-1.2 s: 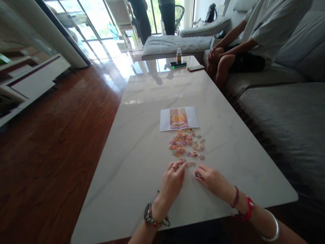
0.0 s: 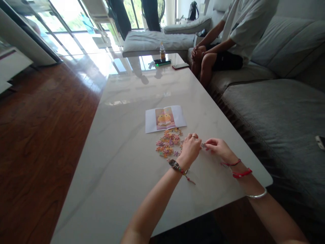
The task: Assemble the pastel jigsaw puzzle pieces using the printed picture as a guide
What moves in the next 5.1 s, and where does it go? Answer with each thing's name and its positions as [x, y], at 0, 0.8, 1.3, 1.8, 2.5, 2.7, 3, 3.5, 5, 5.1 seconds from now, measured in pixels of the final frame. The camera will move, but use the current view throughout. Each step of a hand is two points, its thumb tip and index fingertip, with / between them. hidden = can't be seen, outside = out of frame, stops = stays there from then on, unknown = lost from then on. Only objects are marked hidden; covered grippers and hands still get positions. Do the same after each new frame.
left hand: [201, 143]/[201, 143] [194, 149]/[195, 148] [197, 156]/[200, 149] [194, 152]/[197, 152] [162, 155]/[165, 147] [159, 159]/[161, 151] [169, 158]/[171, 146] [172, 159]/[175, 146] [158, 153]/[158, 143] [158, 153]/[159, 143]
right hand: [205, 145]/[205, 146] [200, 147]/[199, 147] [201, 147]/[201, 147] [186, 135]/[183, 135] [174, 141]/[173, 142] [179, 143]/[175, 139] [183, 144]/[181, 144] [183, 143]/[180, 142] [170, 145]/[169, 145] [175, 144]/[174, 144]

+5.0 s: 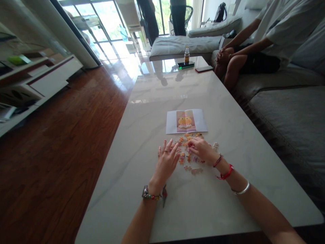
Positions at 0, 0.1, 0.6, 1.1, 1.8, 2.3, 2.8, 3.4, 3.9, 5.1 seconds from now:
small pink puzzle piece: hidden hidden hidden [200, 154] [196, 171] [199, 170] [198, 170] [197, 169] [202, 171] [198, 168]
left hand: [178, 155]/[179, 144] [178, 155]/[180, 145] [175, 154]/[177, 147] [182, 165]/[185, 157] [193, 187]/[196, 177] [194, 188]/[198, 176] [193, 188]/[197, 175] [193, 188]/[197, 175] [193, 188]/[197, 179] [193, 186]/[197, 174]
right hand: [190, 149]/[189, 148] [196, 148]/[194, 148] [202, 143]/[200, 141] [202, 155]/[201, 157] [198, 174]/[196, 174] [200, 173]/[199, 176] [201, 175]/[197, 176] [200, 175]/[197, 175] [205, 175]/[200, 172] [198, 170]/[200, 171]

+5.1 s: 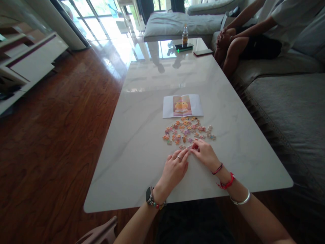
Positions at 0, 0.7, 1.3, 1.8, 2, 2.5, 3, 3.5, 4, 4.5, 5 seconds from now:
small beige puzzle piece: hidden hidden hidden hidden hidden hidden hidden hidden hidden [202, 147] [199, 118]
left hand: [187, 163]/[190, 153] [183, 160]/[191, 150] [180, 156]/[187, 150] [182, 148]/[187, 145] [174, 142]/[179, 139] [172, 126]/[172, 126] [178, 128]/[178, 130] [165, 124]/[164, 126] [164, 134]/[165, 134] [189, 152]/[192, 150] [186, 129]/[187, 127]
right hand: [192, 150]/[193, 151] [193, 155]/[191, 155] [204, 142]/[200, 142] [211, 123]/[209, 122] [183, 125]/[180, 123] [183, 124]/[181, 124] [184, 121]/[184, 123] [178, 122]/[176, 122] [175, 126]/[173, 125] [205, 148]/[200, 145] [199, 119]/[201, 119]

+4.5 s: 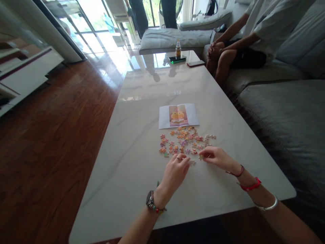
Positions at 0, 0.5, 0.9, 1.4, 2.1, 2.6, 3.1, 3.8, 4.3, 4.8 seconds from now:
small beige puzzle piece: [201, 157] [196, 128] [190, 115] [198, 164] [194, 164] [192, 164] [193, 164] [193, 164] stops
left hand: [188, 164]/[190, 162] [183, 140]/[184, 137] [175, 122]/[175, 120] [186, 178]/[188, 171] [189, 175]/[194, 167] [183, 179]/[192, 168] [183, 179]/[192, 166] [186, 175]/[194, 166] [182, 169]/[189, 165] [161, 153]/[163, 150]
right hand: [203, 159]/[198, 156] [196, 129]/[198, 128] [190, 116]/[190, 116] [201, 167]/[197, 164] [196, 164]/[193, 165] [194, 163]/[194, 164] [195, 162]/[195, 163] [195, 163]/[196, 161] [195, 164]/[194, 165] [198, 148]/[196, 146]

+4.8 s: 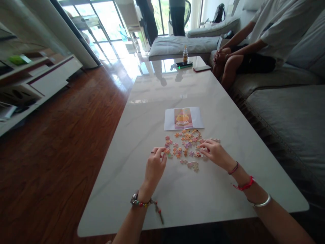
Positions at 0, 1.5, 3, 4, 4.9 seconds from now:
left hand: [165, 154]/[167, 151] [187, 172]/[189, 172] [179, 153]/[180, 149] [180, 152]/[183, 150] [180, 148]/[182, 141]
right hand: [202, 151]/[200, 149] [194, 172]/[192, 172] [201, 143]/[199, 143] [198, 147]/[195, 147] [208, 134]/[205, 133]

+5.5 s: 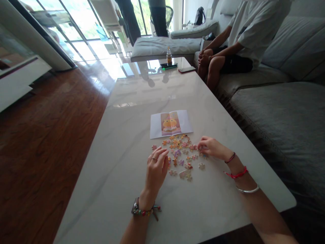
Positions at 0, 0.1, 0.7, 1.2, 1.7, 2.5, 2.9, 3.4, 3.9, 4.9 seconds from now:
joined pale pink puzzle section: [186, 175] [186, 175] [186, 175] [183, 178] [181, 182] [185, 184] [192, 182] [192, 182] [192, 182] [189, 182]
small cream puzzle piece: [199, 148] [200, 149] [180, 173] [183, 181] [181, 181] [186, 184] hidden hidden hidden hidden
small pastel puzzle piece: hidden hidden hidden hidden hidden hidden hidden hidden [206, 148] [192, 178]
left hand: [166, 158]/[169, 153] [168, 159]/[170, 153] [183, 188]/[182, 181] [185, 186]/[183, 183] [181, 186]/[181, 176] [183, 190]/[184, 176] [187, 172]/[189, 164] [188, 171]/[189, 165] [181, 168]/[183, 165] [183, 180]/[183, 182]
right hand: [202, 151]/[199, 151] [203, 150]/[201, 150] [184, 183]/[177, 176] [186, 186]/[183, 179] [188, 182]/[184, 181] [193, 187]/[192, 183] [210, 158]/[208, 153] [201, 160]/[199, 158] [209, 151]/[206, 152] [191, 181]/[190, 180]

